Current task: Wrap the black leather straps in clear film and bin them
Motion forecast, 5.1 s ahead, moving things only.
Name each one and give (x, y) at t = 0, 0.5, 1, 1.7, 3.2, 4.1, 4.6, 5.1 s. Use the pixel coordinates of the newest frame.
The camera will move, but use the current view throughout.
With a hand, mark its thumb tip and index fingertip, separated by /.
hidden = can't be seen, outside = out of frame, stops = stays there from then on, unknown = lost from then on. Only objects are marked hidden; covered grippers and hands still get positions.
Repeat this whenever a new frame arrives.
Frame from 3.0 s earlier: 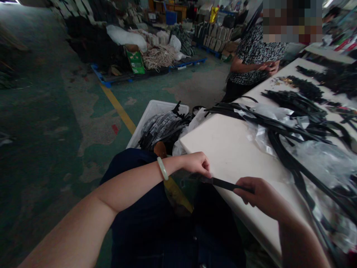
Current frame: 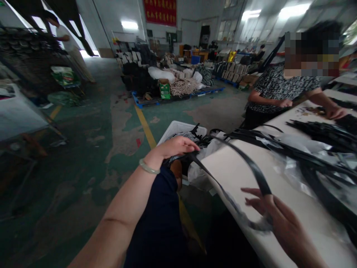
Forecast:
black leather strap: (245, 221) (162, 148) hidden hidden hidden hidden hidden hidden
clear film sleeve: (229, 199) (165, 147) hidden hidden hidden hidden hidden hidden
clear film sleeve: hidden hidden (292, 169) (268, 182) (265, 222) outside (319, 267) outside
black leather strap: hidden hidden hidden hidden (352, 240) (352, 240) (331, 228) (298, 211)
left hand: (194, 149)/(194, 152) (136, 167)/(135, 174) (174, 151)/(171, 151) (262, 221)/(273, 205) (296, 236)/(280, 233) outside outside outside
right hand: (265, 197)/(251, 194) (194, 123)/(191, 125) (282, 183)/(296, 176) (254, 231)/(260, 209) (299, 246)/(288, 228) outside outside outside

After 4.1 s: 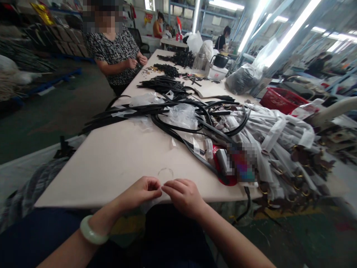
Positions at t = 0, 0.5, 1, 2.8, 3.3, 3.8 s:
clear film sleeve: (153, 203) (151, 198) (154, 189) (171, 192) stops
black leather strap: (187, 145) (178, 146) (159, 156) (161, 148) (161, 146) (161, 144)
left hand: (165, 193)/(158, 196) (167, 184)/(160, 189) (157, 189)/(153, 194) (174, 190)/(170, 198) (174, 190)/(169, 198) unknown
right hand: (169, 194)/(161, 188) (196, 171)/(192, 164) (170, 174)/(170, 165) (170, 185)/(174, 189) stops

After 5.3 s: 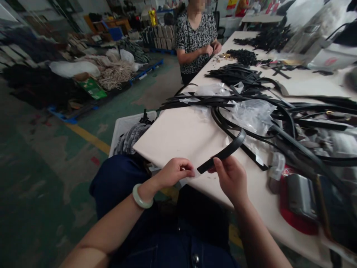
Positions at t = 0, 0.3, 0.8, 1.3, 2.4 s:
clear film sleeve: (190, 177) (176, 185) (145, 206) (129, 209) (129, 205)
black leather strap: (237, 140) (212, 139) (182, 150) (156, 164) (142, 188)
left hand: (196, 175)/(195, 174) (188, 179)/(187, 176) (156, 190)/(153, 189) (142, 195)/(138, 195) (144, 190)/(142, 191)
right hand: (213, 161)/(213, 163) (191, 167)/(187, 162) (165, 171)/(158, 168) (155, 166)/(151, 159) (144, 181)/(140, 172)

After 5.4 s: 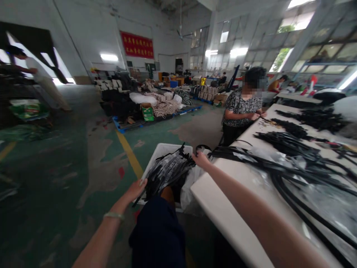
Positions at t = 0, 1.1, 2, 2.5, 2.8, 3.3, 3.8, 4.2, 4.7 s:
clear film sleeve: hidden (274, 228) (262, 236) (258, 244) (235, 230) (230, 233) (230, 231) (236, 239) (230, 231)
black leather strap: (284, 195) (284, 195) (284, 195) (292, 204) (291, 204) (277, 196) (270, 202) (271, 210) (248, 234)
left hand: (150, 181)/(145, 187) (264, 222)/(257, 208) (272, 228)/(269, 218) (247, 200)/(242, 197) (248, 229)/(241, 223) (241, 231)/(237, 224) (241, 225)/(239, 225) (247, 232)/(242, 236) (242, 231)/(236, 236)

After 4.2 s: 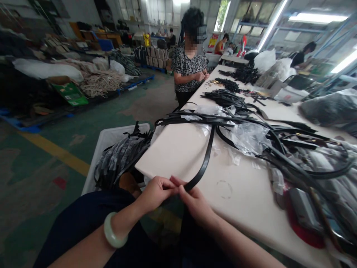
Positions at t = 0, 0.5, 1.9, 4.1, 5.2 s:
clear film sleeve: (170, 201) (164, 197) (173, 191) hidden hidden
black leather strap: (206, 158) (187, 187) (172, 193) hidden hidden
left hand: (180, 190)/(178, 194) (175, 191)/(171, 198) (170, 200)/(165, 205) (88, 196)/(81, 198) unknown
right hand: (187, 178)/(178, 171) (186, 177)/(178, 172) (191, 205)/(182, 198) (156, 152)/(159, 138) (217, 192)/(224, 175)

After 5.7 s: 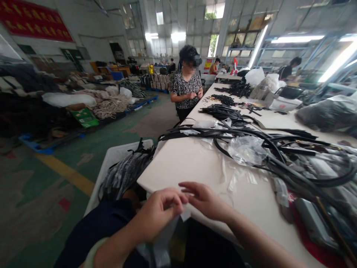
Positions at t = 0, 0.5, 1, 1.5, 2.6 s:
clear film sleeve: (176, 220) (152, 191) (156, 194) (158, 208) (156, 212)
black leather strap: hidden (204, 135) (203, 149) (204, 151) (206, 152)
left hand: (185, 212)/(180, 217) (164, 176)/(162, 177) (168, 177)/(166, 177) (169, 178)/(169, 180) (173, 182)/(173, 181)
right hand: (189, 192)/(184, 179) (204, 135)/(205, 135) (177, 174)/(179, 173) (179, 174)/(180, 174) (178, 181)/(180, 181)

